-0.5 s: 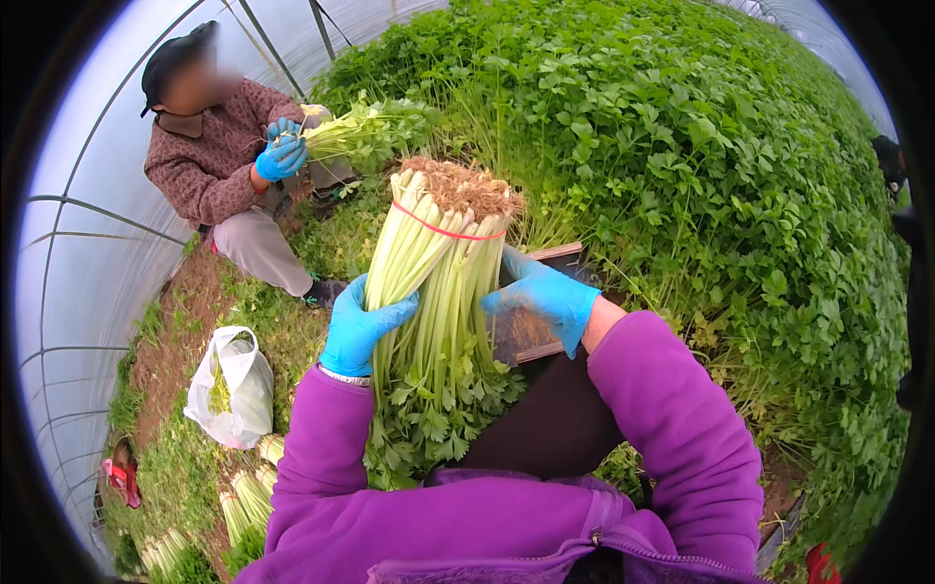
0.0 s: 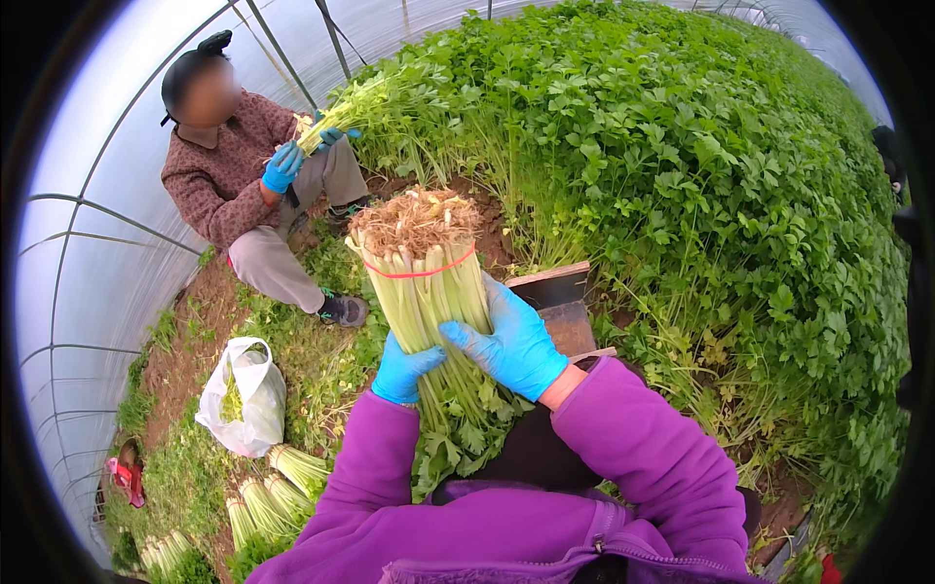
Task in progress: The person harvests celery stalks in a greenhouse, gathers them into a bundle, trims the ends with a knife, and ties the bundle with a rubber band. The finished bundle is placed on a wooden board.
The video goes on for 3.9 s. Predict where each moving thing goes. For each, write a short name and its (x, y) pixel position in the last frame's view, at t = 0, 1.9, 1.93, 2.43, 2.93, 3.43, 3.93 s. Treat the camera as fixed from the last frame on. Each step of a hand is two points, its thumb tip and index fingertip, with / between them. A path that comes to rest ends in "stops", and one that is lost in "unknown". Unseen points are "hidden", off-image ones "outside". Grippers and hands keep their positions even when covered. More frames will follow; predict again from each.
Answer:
large celery bundle with red rubber band: (438, 328) (258, 494) (257, 494) (341, 486) (310, 463) stops
small bunch of loose celery stalks: hidden (402, 346) (402, 346) (402, 346) (402, 346) (421, 349) (389, 369)
left hand: (440, 349)/(428, 296) (184, 466)/(193, 455) (183, 471)/(192, 462) (324, 477)/(312, 477) (452, 381)/(448, 360) (457, 365)/(461, 343) (437, 387)/(439, 376)
right hand: (442, 334)/(461, 268) (692, 323)/(683, 317) (694, 328)/(685, 322) (708, 383)/(699, 380) (769, 432)/(764, 427) (769, 488)/(763, 488) (761, 476)/(755, 475)

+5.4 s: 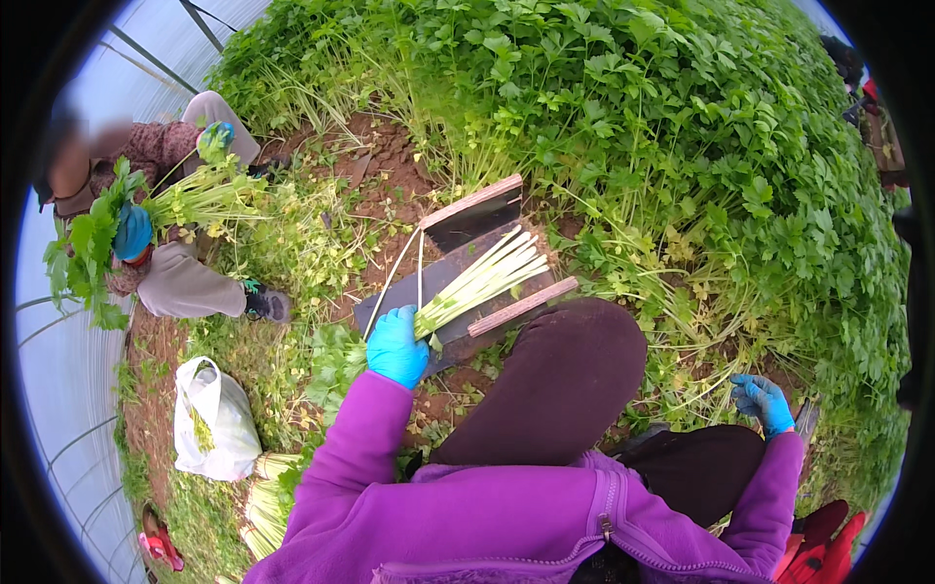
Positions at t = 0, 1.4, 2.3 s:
small bunch of loose celery stalks: (441, 310) (444, 304) (453, 278)
left hand: (423, 334)/(417, 306) (427, 336)/(423, 288) (468, 305)/(449, 255)
right hand: (749, 382)/(739, 379) (747, 377)/(735, 373) (495, 269)/(483, 255)

